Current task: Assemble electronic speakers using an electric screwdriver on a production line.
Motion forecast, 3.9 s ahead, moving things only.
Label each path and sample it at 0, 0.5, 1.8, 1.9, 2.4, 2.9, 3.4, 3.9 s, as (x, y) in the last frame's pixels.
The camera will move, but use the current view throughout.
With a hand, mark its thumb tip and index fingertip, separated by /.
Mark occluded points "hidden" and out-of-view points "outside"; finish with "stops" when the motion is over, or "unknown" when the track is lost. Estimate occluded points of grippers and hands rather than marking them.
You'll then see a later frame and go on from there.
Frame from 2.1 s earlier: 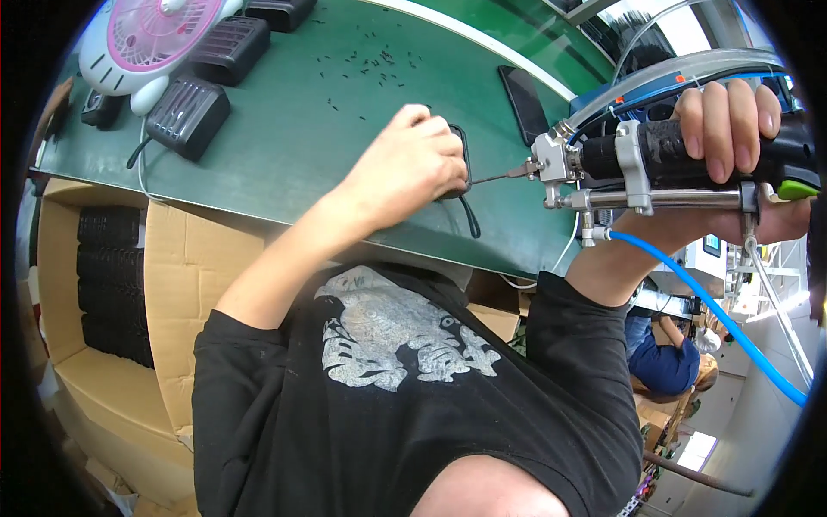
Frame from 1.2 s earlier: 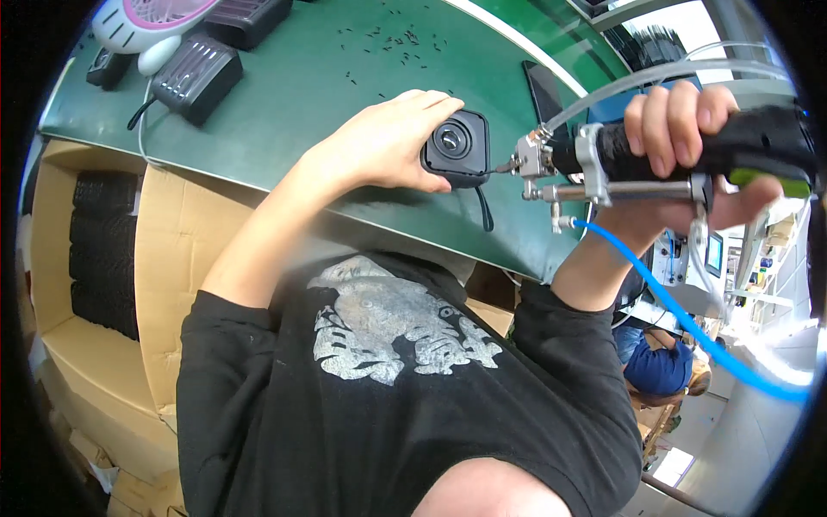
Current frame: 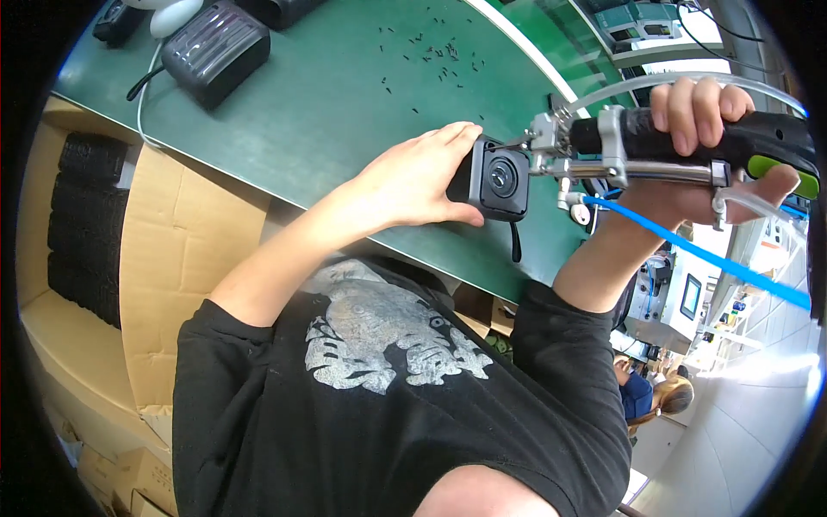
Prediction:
electric screwdriver with air hoses: (646, 137) (710, 190) (728, 207) (706, 169) (743, 100) (778, 104) hidden hidden
small black speaker with strap: (491, 178) (491, 178) (518, 193) (522, 186) (587, 124) (614, 97) stops
small black speaker with strap: hidden hidden (521, 3) (521, 3) (521, 3) (521, 3) (520, 17) (532, 22)
left hand: (475, 215)/(475, 126) (476, 204)/(478, 117) (471, 219)/(505, 123) (450, 194)/(502, 118) (510, 96)/(560, 33) (561, 76)/(572, 36) (468, 24)/outside (495, 17)/(533, 4)

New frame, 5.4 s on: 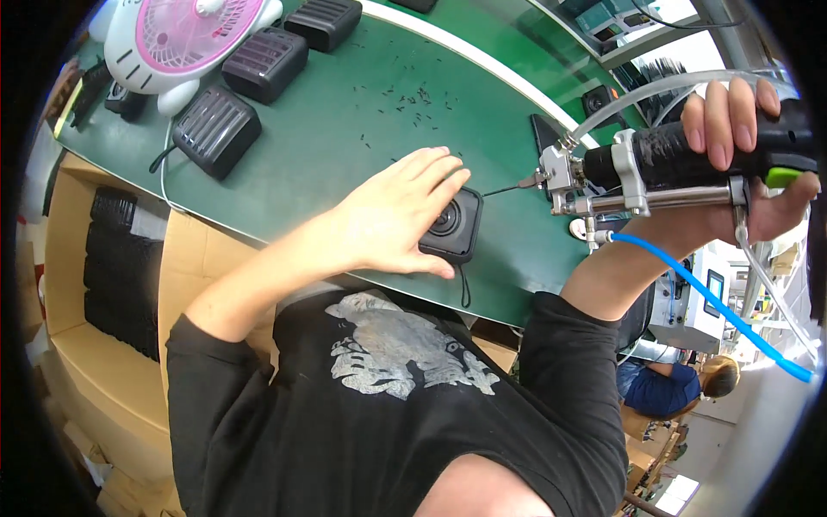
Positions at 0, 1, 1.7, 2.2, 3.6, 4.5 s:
electric screwdriver with air hoses: (672, 155) (657, 165) (647, 241) (702, 240) (643, 164) (658, 249)
small black speaker with strap: (454, 225) (461, 216) (466, 211) (485, 212) stops
left hand: (441, 249)/(466, 170) (436, 248)/(458, 173) (445, 238)/(457, 177) (484, 250)/(481, 155) (467, 252)/(460, 166) (467, 252)/(461, 168)

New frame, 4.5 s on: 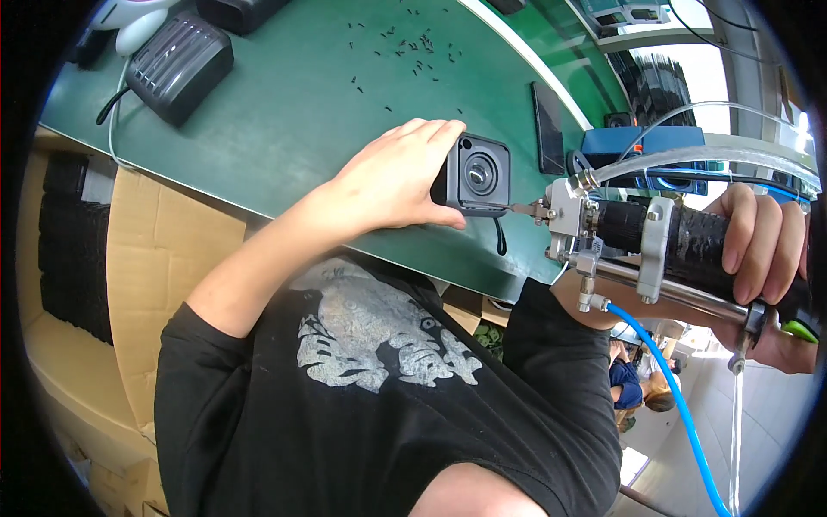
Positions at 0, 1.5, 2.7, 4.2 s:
electric screwdriver with air hoses: (685, 243) (737, 132) (725, 98) (665, 107)
small black speaker with strap: (473, 173) (570, 40) (582, 76) (582, 76)
small black speaker with strap: (507, 5) (507, 5) hidden (405, 179)
left hand: (456, 218)/(458, 126) (524, 51)/(532, 3) (466, 13)/outside (390, 219)/(400, 130)

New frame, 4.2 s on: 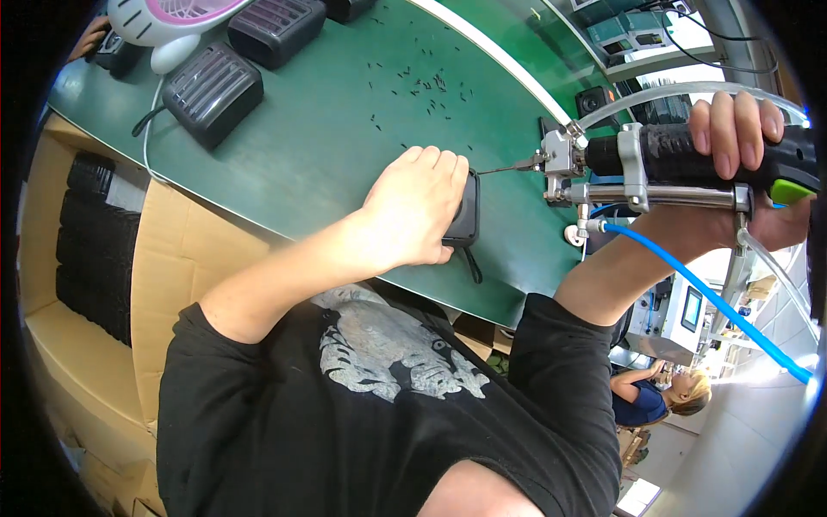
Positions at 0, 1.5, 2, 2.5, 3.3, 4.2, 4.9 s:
electric screwdriver with air hoses: (672, 155) (697, 195) (706, 214) (693, 199) (659, 155) (687, 275) (652, 258)
left hand: (440, 244)/(455, 165) (475, 198)/(477, 187) (479, 208)/(476, 201) (488, 219)/(495, 163) (437, 243)/(456, 164) (449, 230)/(460, 159) (449, 237)/(469, 162)

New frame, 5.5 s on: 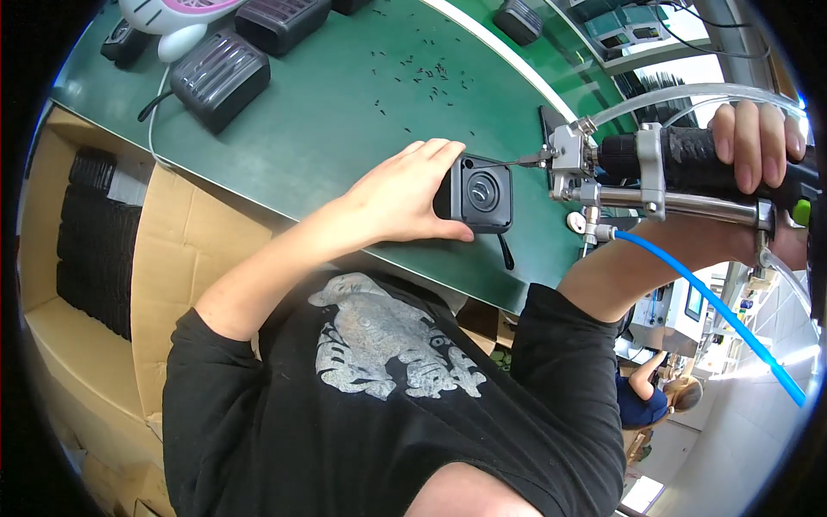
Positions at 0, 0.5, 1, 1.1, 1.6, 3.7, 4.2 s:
electric screwdriver with air hoses: (685, 160) (618, 126) (696, 237) (679, 235) (643, 216) (735, 87) (720, 86)
small black speaker with strap: (476, 193) (477, 193) (477, 191) (474, 190) (484, 192) (569, 89) hidden
left hand: (464, 235)/(458, 146) (464, 235)/(457, 145) (462, 235)/(453, 146) (460, 234)/(455, 146) (464, 233)/(457, 149) (498, 38)/(528, 23) outside
right hand: (799, 294)/(793, 161) (782, 171)/(711, 84) unknown

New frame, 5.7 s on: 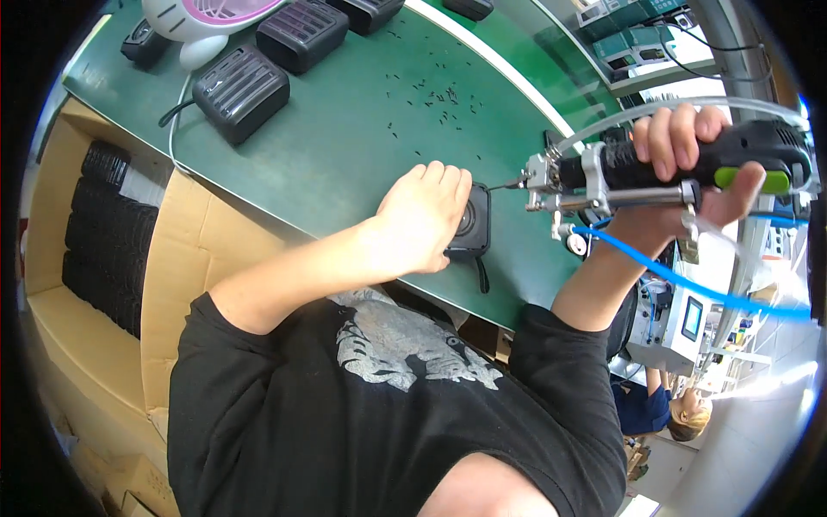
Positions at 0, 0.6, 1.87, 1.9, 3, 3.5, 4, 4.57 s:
electric screwdriver with air hoses: (640, 165) (684, 181) (632, 165) (644, 170) (641, 250) (687, 253) (638, 248) (632, 242)
small black speaker with strap: (468, 221) (461, 224) (473, 218) (473, 219) (477, 211) (470, 211) (470, 208) (474, 200)
left hand: (436, 249)/(459, 177) (485, 216)/(489, 159) (444, 246)/(463, 177) (443, 246)/(461, 177) (458, 245)/(472, 168) (491, 237)/(491, 225) (458, 244)/(467, 167) (451, 223)/(471, 157)
right hand: (766, 196)/(712, 134) (807, 236)/(778, 176) (760, 193)/(712, 144) (769, 209)/(722, 150) (763, 336)/(727, 255) (783, 353)/(775, 266) (753, 338)/(723, 243) (756, 300)/(708, 233)

